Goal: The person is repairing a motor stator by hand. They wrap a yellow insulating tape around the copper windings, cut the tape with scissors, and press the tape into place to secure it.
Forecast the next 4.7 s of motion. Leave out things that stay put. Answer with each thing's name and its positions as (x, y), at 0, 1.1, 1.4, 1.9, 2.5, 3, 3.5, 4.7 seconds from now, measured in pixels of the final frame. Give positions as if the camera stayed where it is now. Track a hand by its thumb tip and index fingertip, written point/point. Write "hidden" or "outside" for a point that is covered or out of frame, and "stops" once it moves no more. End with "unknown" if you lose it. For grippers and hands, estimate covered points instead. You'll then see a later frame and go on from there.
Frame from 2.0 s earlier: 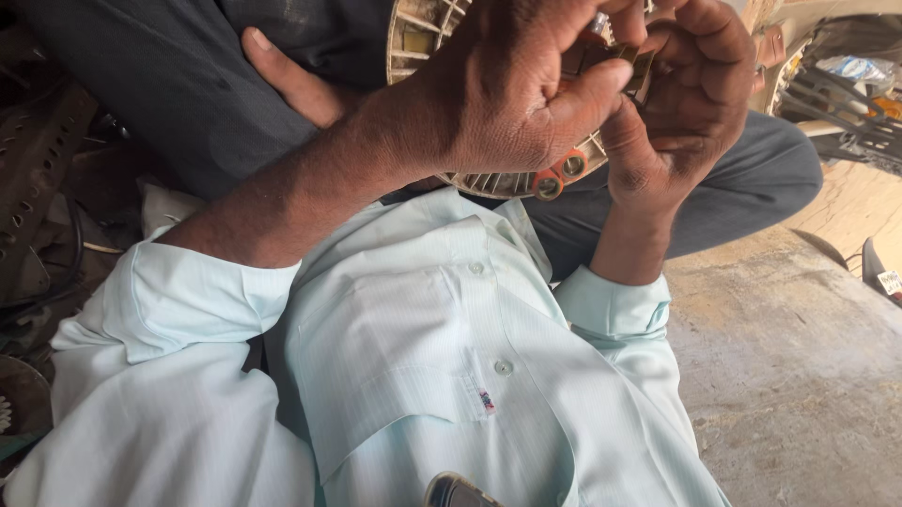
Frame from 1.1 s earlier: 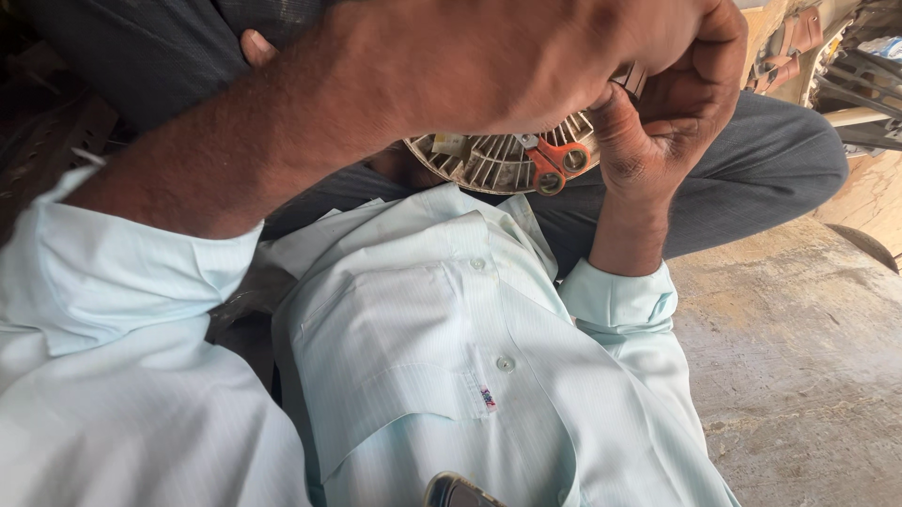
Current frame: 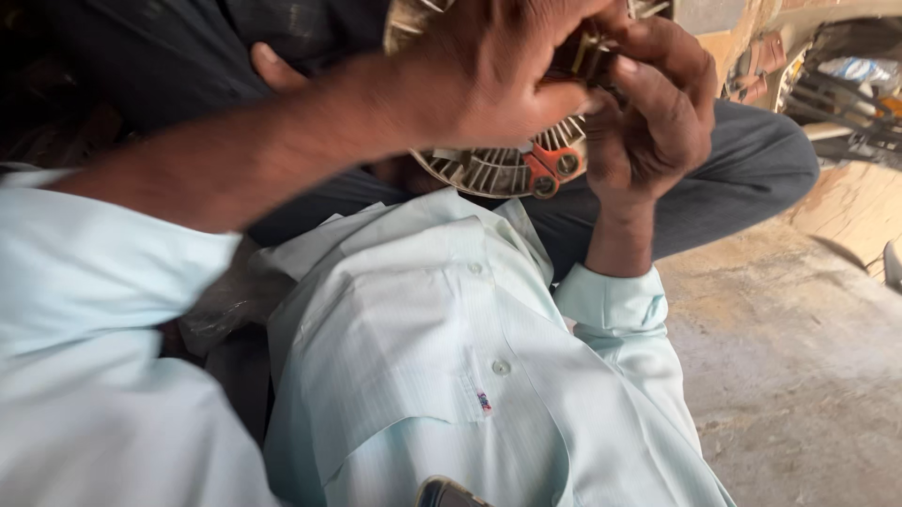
motor stator with copper windings: (585, 56) (594, 77) (552, 81) stops
orange-handled scissors: (541, 159) (541, 159) (541, 159) (513, 178) (462, 221) (448, 223) (460, 205) (445, 201)
yellow insulating strip: (448, 154) hidden hidden (470, 162) (463, 131) (454, 134) (430, 119) (456, 100)
left hand: (575, 82)/(609, 19) (536, 86)/(519, 91) (475, 157)/(470, 159) (495, 139)/(485, 130) (486, 134)/(499, 91) (477, 130)/(485, 85) (450, 105)/(427, 101) (485, 106)/(490, 61)
right hand: (587, 98)/(632, 64) (633, 104)/(635, 60) (631, 138)/(650, 118) (538, 184)/(539, 149) (483, 273)/(478, 184) (470, 265)/(473, 180) (481, 254)/(494, 168) (456, 240)/(467, 157)

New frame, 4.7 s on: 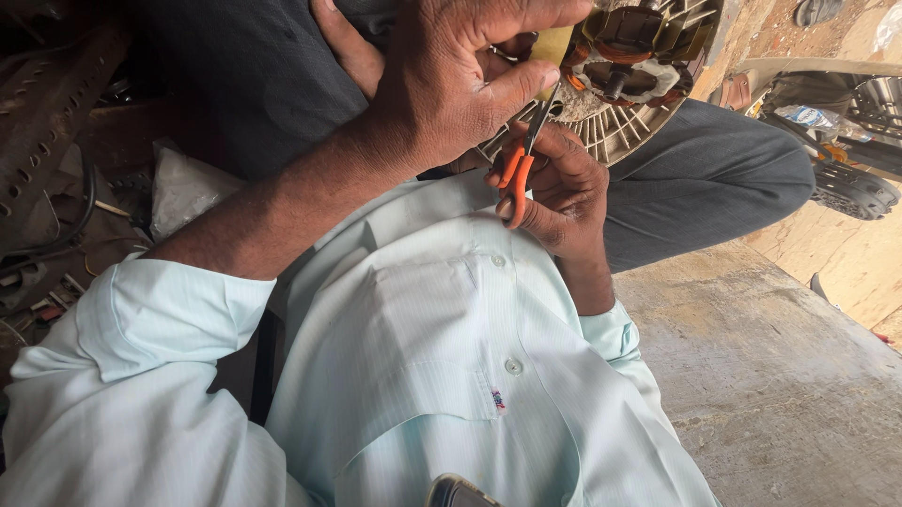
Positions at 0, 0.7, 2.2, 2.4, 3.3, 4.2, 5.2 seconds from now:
motor stator with copper windings: (630, 46) (630, 46) (630, 46) (630, 46) (630, 46) (630, 46) (679, 38)
orange-handled scissors: (523, 158) (527, 151) (550, 164) (556, 165) hidden hidden (582, 126)
yellow insulating strip: (551, 49) (560, 48) (571, 110) (572, 118) (616, 174) hidden (686, 61)
left hand: (553, 70)/(577, 18) (561, 64)/(585, 18) (587, 86)/(587, 3) (574, 101)/(586, 19) (591, 171)/(579, 161) (682, 109)/(737, 46) (655, 67)/(688, 16)
right hand: (499, 211)/(519, 125) (499, 200)/(521, 124) (527, 193)/(557, 124) (531, 196)/(562, 124) (649, 168)/(639, 132) (683, 106)/(701, 82) (663, 78)/(744, 20)

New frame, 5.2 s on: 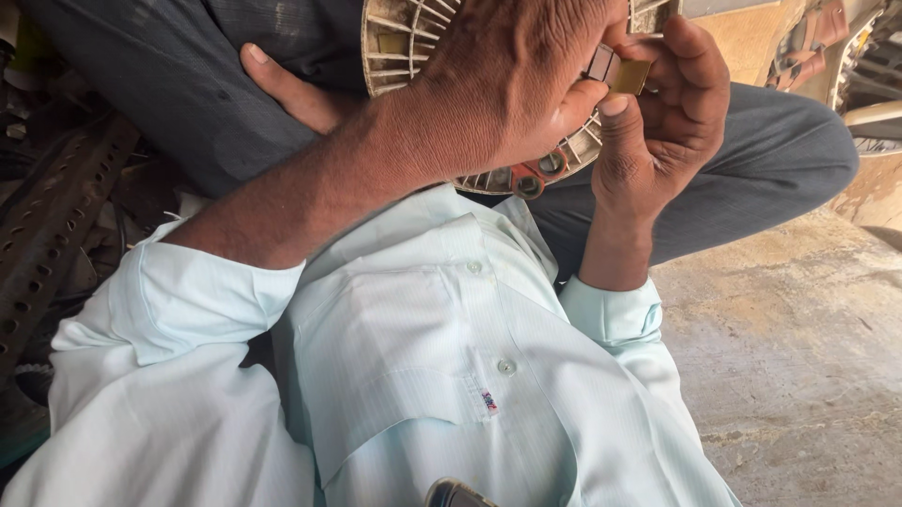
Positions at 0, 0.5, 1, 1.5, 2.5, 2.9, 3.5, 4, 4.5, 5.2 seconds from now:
motor stator with copper windings: (599, 63) (579, 60) (597, 71) (591, 67) (578, 59) (608, 60) (618, 77) (600, 64) (611, 68) (624, 82)
yellow insulating strip: (630, 76) (637, 77) (614, 59) hidden hidden (634, 67) (641, 78) (661, 80) (648, 71) (658, 81)
left hand: (596, 87)/(608, 38) (570, 82)/(573, 37) (584, 38)/(598, 19) (609, 87)/(621, 60) (562, 86)/(592, 2) (603, 93)/outside (613, 99)/(610, 67) (554, 66)/(561, 21) (575, 92)/(563, 54) (604, 97)/(620, 68)
right hand: (606, 97)/(687, 26) (594, 105)/(624, 55) (582, 99)/(607, 49) (565, 108)/(595, 53) (584, 103)/(632, 62) (589, 115)/(645, 78) (623, 98)/(662, 39) (632, 119)/(658, 63) (613, 94)/(647, 84) (644, 110)/(668, 73)

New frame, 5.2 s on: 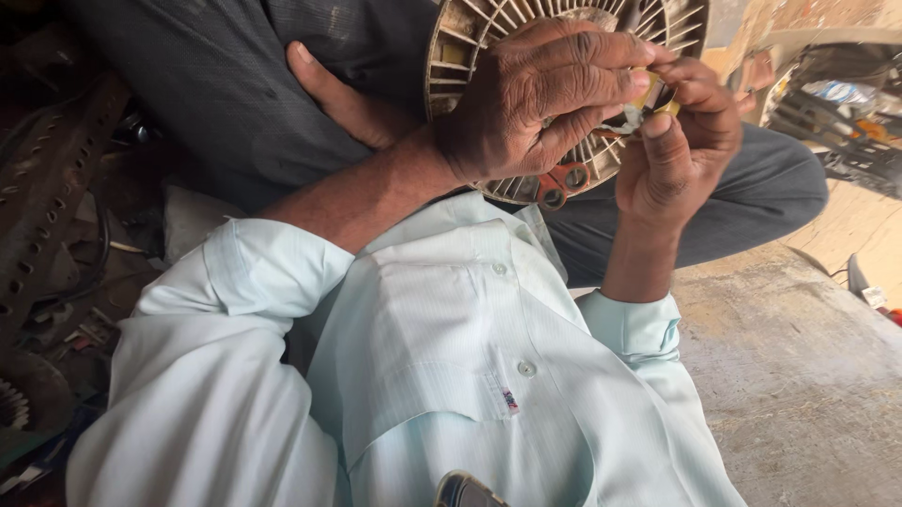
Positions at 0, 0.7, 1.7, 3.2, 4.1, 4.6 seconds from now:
motor stator with copper windings: (631, 101) (616, 91) (616, 91) (616, 91) (657, 103) (632, 97)
yellow insulating strip: (665, 103) (692, 112) (692, 112) (692, 112) (683, 112) (678, 112)
dark smartphone: (468, 493) hidden (544, 454) hidden outside hidden
left hand: (623, 116)/(643, 91) (524, 94)/(532, 20) (283, 283)/(403, 126) unknown
right hand: (655, 129)/(677, 97) (495, 305)/(508, 250) (558, 392)/(490, 414) (581, 174)/(598, 164) (668, 124)/(696, 113) (680, 122)/(702, 113)

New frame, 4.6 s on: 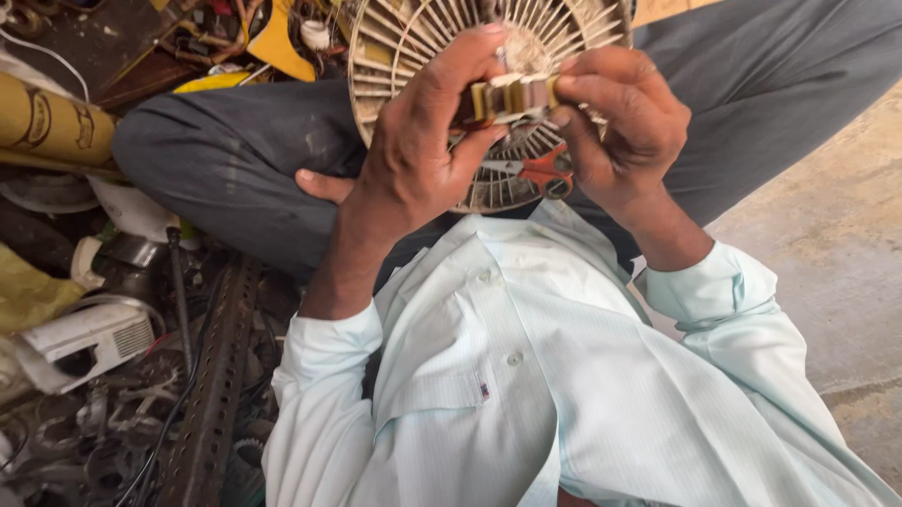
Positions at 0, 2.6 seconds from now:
motor stator with copper windings: (510, 99) (538, 113)
yellow insulating strip: (554, 92) (601, 111)
left hand: (510, 129)/(490, 55) (454, 47)/(439, 14)
right hand: (548, 107)/(566, 86) (509, 45)/(485, 32)

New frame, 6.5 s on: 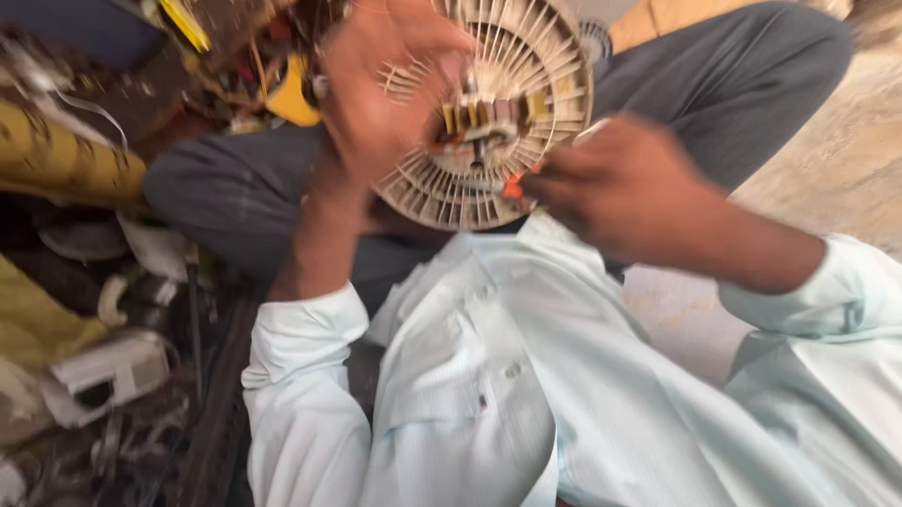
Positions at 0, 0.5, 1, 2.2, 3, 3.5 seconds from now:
motor stator with copper windings: (486, 118) (486, 118) (486, 118) (502, 96) (516, 128) (528, 105)
yellow insulating strip: (536, 106) (536, 106) (536, 106) (536, 106) (549, 98) (556, 94)
left hand: (475, 79)/(476, 61) (484, 46)/(473, 26) (494, 44)/(499, 32) (487, 129)/(476, 101) (492, 111)/(490, 99) (503, 125)/(504, 100)
right hand: (545, 175)/(529, 163) (505, 78)/(505, 55) (503, 79)/(501, 48) (537, 25)/(543, 16) (533, 99)/(527, 85) (532, 64)/(524, 62)

